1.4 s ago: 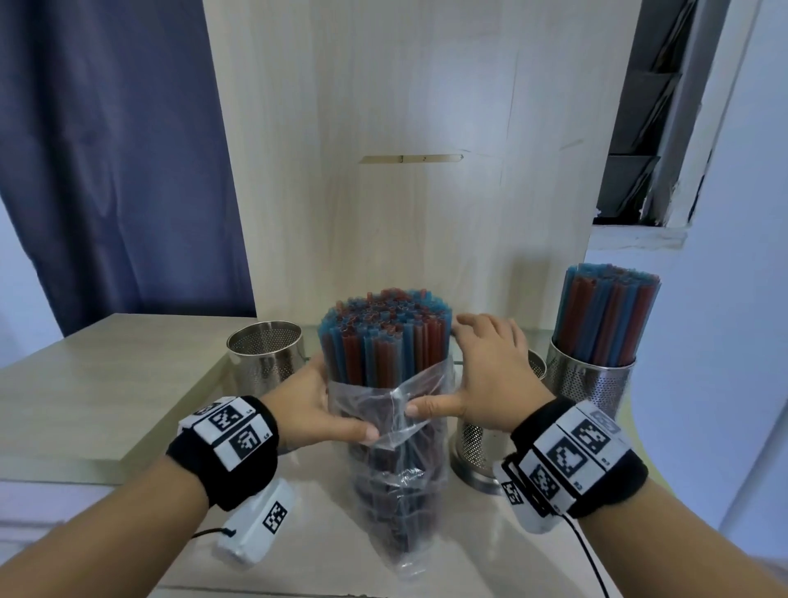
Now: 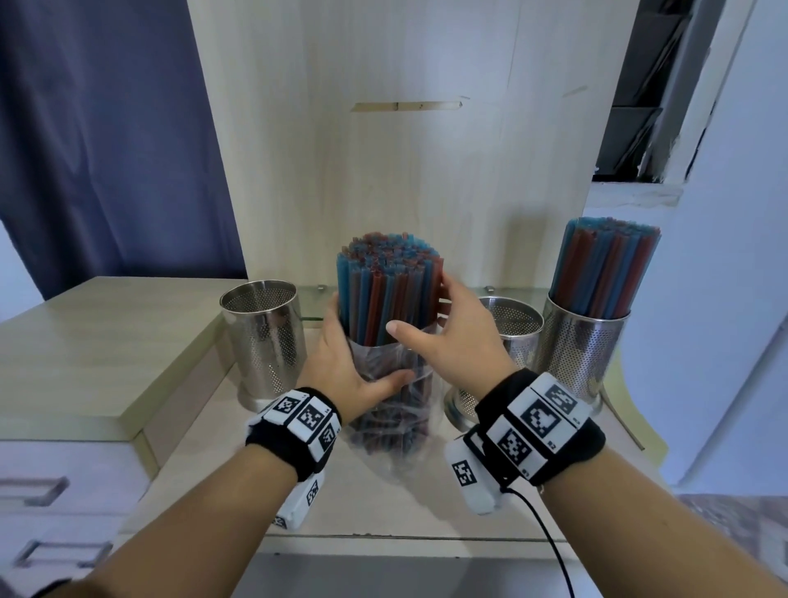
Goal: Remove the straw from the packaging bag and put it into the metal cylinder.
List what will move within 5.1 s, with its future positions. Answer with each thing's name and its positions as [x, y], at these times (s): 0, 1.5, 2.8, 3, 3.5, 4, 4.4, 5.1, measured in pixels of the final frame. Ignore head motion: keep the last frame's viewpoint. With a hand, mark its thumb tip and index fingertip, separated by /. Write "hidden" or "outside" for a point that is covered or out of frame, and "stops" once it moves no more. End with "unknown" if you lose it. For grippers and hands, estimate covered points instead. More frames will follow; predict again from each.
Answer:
perforated metal cylinder: [499, 358] [499, 358] [499, 358] [499, 358] [499, 358] [499, 358] [499, 358] [489, 371]
bunch of red and blue straws: hidden [436, 311] [543, 193] [578, 166] [528, 245] [504, 297] [496, 293] [491, 288]
left hand: [415, 374]/[343, 293] [406, 369]/[335, 296] [394, 360]/[343, 302] stops
right hand: [387, 321]/[415, 278] [407, 320]/[412, 314] [544, 123]/[550, 125] [592, 74]/[600, 76] [507, 195]/[511, 198] [479, 275]/[487, 272] [479, 277]/[495, 276] [479, 352]/[529, 300]

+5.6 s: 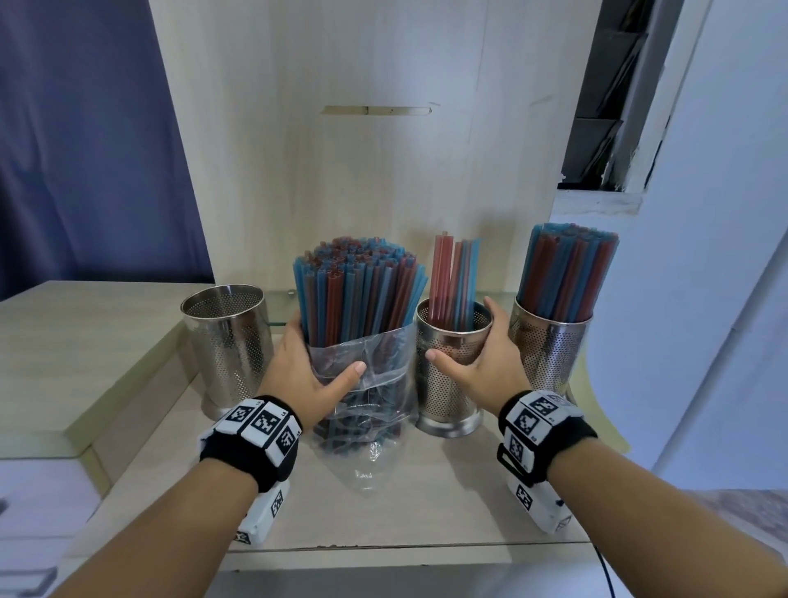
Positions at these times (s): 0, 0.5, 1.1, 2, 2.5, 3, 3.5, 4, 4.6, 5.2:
clear plastic bag of straws: [359, 351] [363, 346] [364, 336] [367, 334] [368, 335] [380, 338] stops
bunch of red and blue straws: hidden hidden hidden hidden hidden [311, 280] [307, 262] [293, 233] [253, 104] [365, 379]
left hand: [359, 363]/[312, 311] [398, 359]/[294, 280] [370, 348]/[323, 307] [376, 320]/[332, 286] [362, 292]/[304, 264] [336, 274]/[314, 284] [336, 232]/[319, 238] [308, 167]/[305, 186] outside [394, 310]/[383, 322]

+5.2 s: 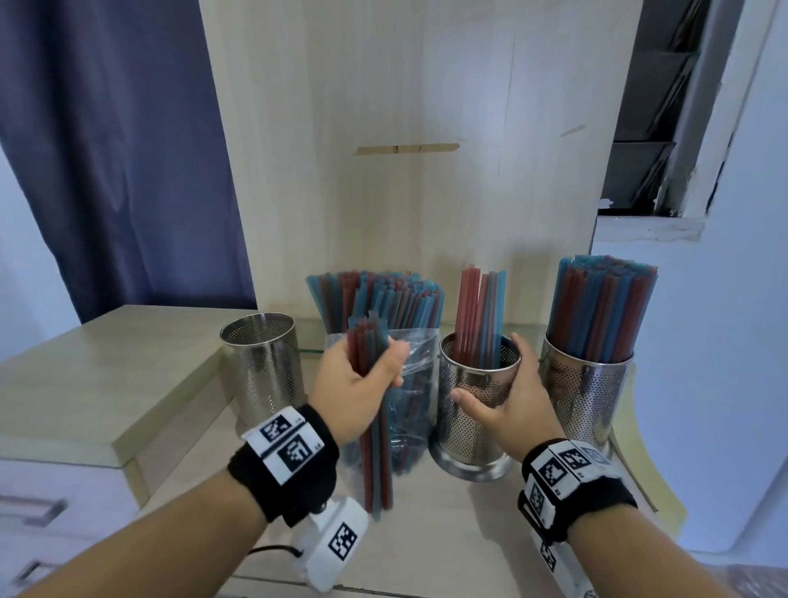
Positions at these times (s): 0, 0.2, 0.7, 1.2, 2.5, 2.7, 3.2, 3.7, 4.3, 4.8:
clear plastic bag of straws: [396, 374] [396, 374] [396, 374] [396, 374] [396, 374] [396, 374] [390, 372] [364, 386] [334, 403] [350, 403]
bunch of red and blue straws: [373, 414] [363, 402] [407, 230] [462, 295] [467, 320] hidden hidden hidden hidden hidden
left hand: [404, 347]/[396, 357] [390, 355]/[387, 362] [427, 168]/[425, 201] [493, 258]/[472, 265] [490, 281]/[437, 243] [452, 260]/[383, 210] [414, 352]/[319, 299] [372, 374]/[328, 326] [337, 424]/[307, 321] [346, 404]/[332, 331]
right hand: [453, 395]/[507, 330] [452, 395]/[507, 329] [448, 396]/[504, 330] [450, 395]/[507, 332] [453, 398]/[511, 332] [454, 399]/[512, 332] [453, 398]/[509, 332] [440, 377]/[507, 311] [341, 422]/[388, 328] [353, 417]/[398, 321]

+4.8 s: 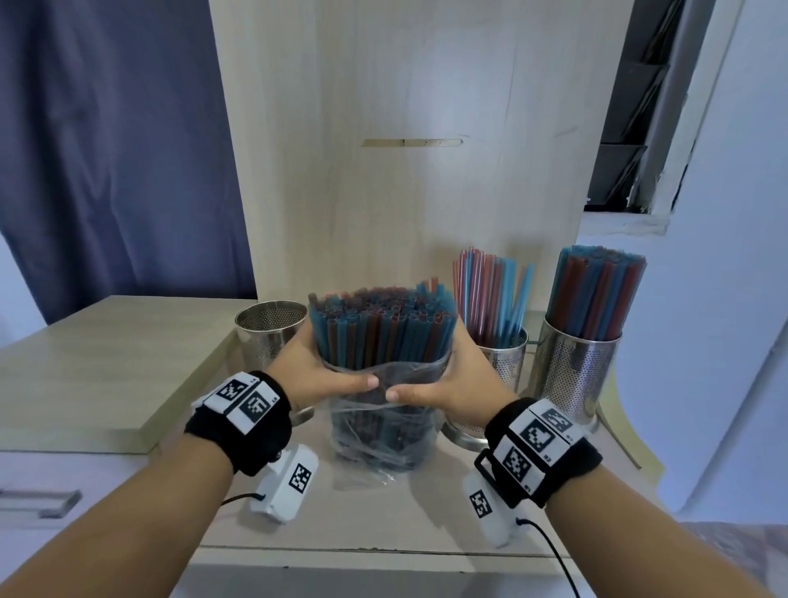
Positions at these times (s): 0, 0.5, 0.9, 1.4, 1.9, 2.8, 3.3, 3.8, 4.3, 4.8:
clear plastic bag of straws: [384, 380] [385, 372] [365, 377] [392, 378] [383, 368] stops
bunch of mostly blue straws: hidden hidden hidden hidden hidden hidden [425, 314] [453, 285] [486, 222] [553, 212]
left hand: [378, 382]/[352, 316] [382, 378]/[368, 319] [351, 377]/[344, 337] [394, 402]/[389, 335] [399, 389]/[368, 312] [402, 388]/[344, 327] [395, 381]/[341, 327] [401, 381]/[347, 335] [399, 378]/[348, 341] [394, 371]/[347, 332]
right hand: [387, 393]/[419, 305] [400, 344]/[430, 293] [385, 362]/[419, 304] [393, 377]/[426, 299] [375, 362]/[420, 287] [401, 321]/[407, 301] [403, 307]/[408, 300] [444, 247]/[454, 235] [507, 146]/[509, 133] [563, 130]/[571, 117]

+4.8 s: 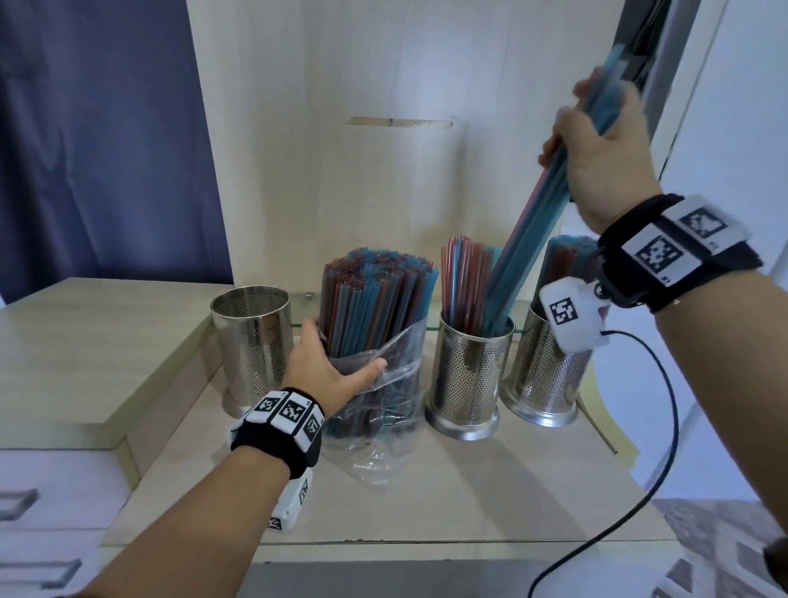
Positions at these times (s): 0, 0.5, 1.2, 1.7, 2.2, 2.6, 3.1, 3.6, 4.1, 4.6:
clear plastic bag of straws: [374, 355] [374, 356] [374, 358] [376, 357] [374, 357] [374, 359] [374, 358] [372, 358] [374, 357] [360, 340]
bunch of mostly blue straws: [550, 197] [487, 284] [497, 292] hidden hidden hidden hidden hidden hidden hidden
left hand: [381, 359]/[333, 319] [382, 361]/[335, 324] [381, 362]/[337, 323] [382, 361]/[336, 321] [380, 359]/[333, 319] [379, 359]/[332, 320] [379, 360]/[334, 322] [378, 360]/[331, 318] [380, 361]/[333, 319] [375, 343]/[326, 312]
right hand: [564, 111]/[573, 98] [470, 249]/[476, 245] [477, 266]/[545, 224] [455, 288]/[478, 269] [467, 285]/[479, 292] [492, 292]/[536, 263] [435, 332]/[445, 293] [461, 346]/[510, 309] [441, 363]/[485, 309] [439, 362]/[484, 308]

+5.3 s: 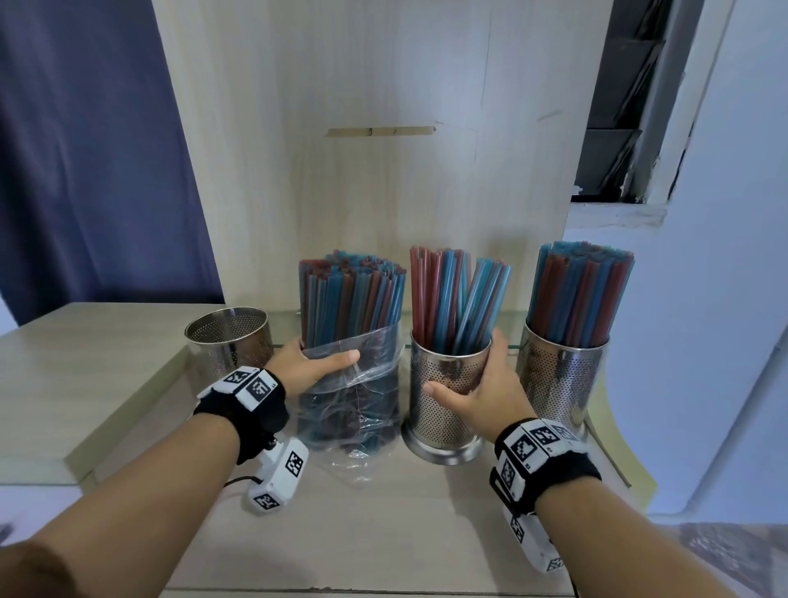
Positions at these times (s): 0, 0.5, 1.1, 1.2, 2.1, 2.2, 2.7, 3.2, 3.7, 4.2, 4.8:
clear plastic bag of straws: [351, 355] [354, 359] [358, 357] [351, 359] [350, 368] [349, 369] [353, 378] stops
bunch of blue and red straws: hidden hidden hidden hidden hidden hidden [295, 297] [291, 277] [272, 248] [214, 152] [316, 411]
left hand: [362, 350]/[333, 343] [345, 307]/[287, 280] [370, 348]/[325, 312] [352, 339]/[323, 320] [349, 309]/[316, 307] [342, 302]/[310, 300] [314, 295]/[298, 291] [302, 240]/[301, 259] [273, 180]/[282, 204] [171, 36]/[186, 72] [343, 330]/[334, 346]

